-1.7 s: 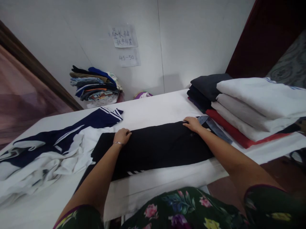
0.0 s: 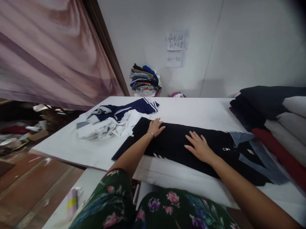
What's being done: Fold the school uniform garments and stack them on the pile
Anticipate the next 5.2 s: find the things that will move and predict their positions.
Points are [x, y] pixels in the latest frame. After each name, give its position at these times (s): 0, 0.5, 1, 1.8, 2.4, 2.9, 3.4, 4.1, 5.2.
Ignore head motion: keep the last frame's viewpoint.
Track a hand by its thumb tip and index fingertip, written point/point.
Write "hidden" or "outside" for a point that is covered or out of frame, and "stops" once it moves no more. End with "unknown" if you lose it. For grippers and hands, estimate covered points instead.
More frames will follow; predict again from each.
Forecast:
black uniform top with white stripes and gray collar: [182, 145] [182, 145] [183, 144] [195, 146] [216, 151] [214, 151] [212, 150] [224, 151] [219, 151]
left hand: [164, 127]/[162, 122] [142, 124]/[136, 127] [144, 126]/[139, 126] [181, 111]/[177, 106] [221, 126]/[211, 122] [209, 142]/[207, 130] [215, 151]/[214, 139] [202, 142]/[200, 132] [206, 147]/[203, 137]
right hand: [186, 146]/[186, 136] [185, 150]/[185, 140] [185, 150]/[185, 140] [190, 143]/[190, 133] [230, 131]/[207, 128] [223, 129]/[208, 130] unknown

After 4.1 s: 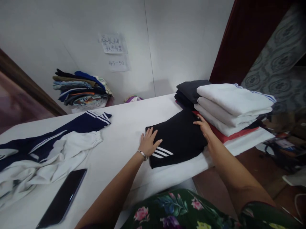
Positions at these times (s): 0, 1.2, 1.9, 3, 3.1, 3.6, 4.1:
black uniform top with white stripes and gray collar: [178, 139] [176, 140] [175, 140] [140, 146] [141, 147] [143, 147] [145, 146]
left hand: [161, 140]/[157, 131] [166, 142]/[162, 134] [165, 143]/[162, 135] [121, 143]/[116, 140] [121, 142]/[113, 137] [144, 152]/[140, 142] [144, 152]/[141, 143]
right hand: [194, 122]/[197, 114] [184, 128]/[186, 122] [180, 123]/[183, 118] [154, 150]/[152, 140] unknown

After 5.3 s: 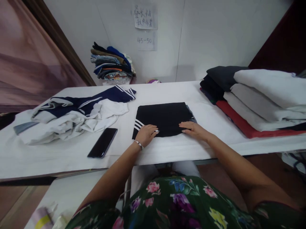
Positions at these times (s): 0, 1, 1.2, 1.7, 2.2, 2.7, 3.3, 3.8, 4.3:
left hand: [158, 132]/[159, 130] [158, 134]/[159, 128] [153, 131]/[157, 128] [161, 138]/[159, 127] [156, 132]/[156, 129] [152, 131]/[155, 130] [144, 132]/[150, 131] [140, 134]/[144, 134] [148, 130]/[147, 123]
right hand: [183, 130]/[177, 127] [185, 130]/[178, 127] [185, 129]/[179, 125] [186, 129]/[179, 126] [186, 129]/[179, 125] [184, 131]/[177, 127] [178, 134]/[170, 130] [176, 139]/[171, 130] [175, 125]/[175, 118]

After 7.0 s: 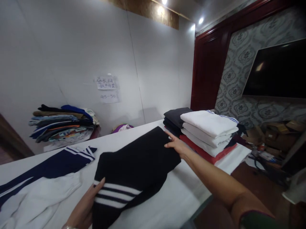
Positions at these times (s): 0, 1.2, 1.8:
black uniform top with white stripes and gray collar: [136, 169] [181, 111] [179, 110]
left hand: [109, 178]/[108, 172] [177, 111]/[174, 112] [180, 114]/[175, 114]
right hand: [166, 146]/[164, 131] [190, 106]/[190, 103] [185, 114]/[185, 115]

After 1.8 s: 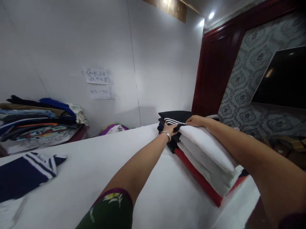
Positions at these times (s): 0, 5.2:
black uniform top with white stripes and gray collar: [177, 118] [177, 125]
navy uniform jacket with white trim: [24, 175] [130, 169]
left hand: [179, 123]/[171, 122] [123, 227]/[123, 200]

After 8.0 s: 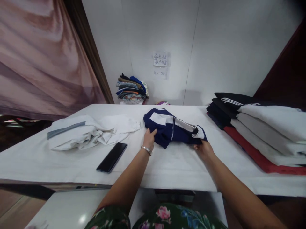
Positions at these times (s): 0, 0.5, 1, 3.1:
navy uniform jacket with white trim: [172, 128] [198, 143] [164, 148] hidden
left hand: [157, 129]/[155, 125] [189, 165]/[198, 163] [138, 123]/[145, 126] unknown

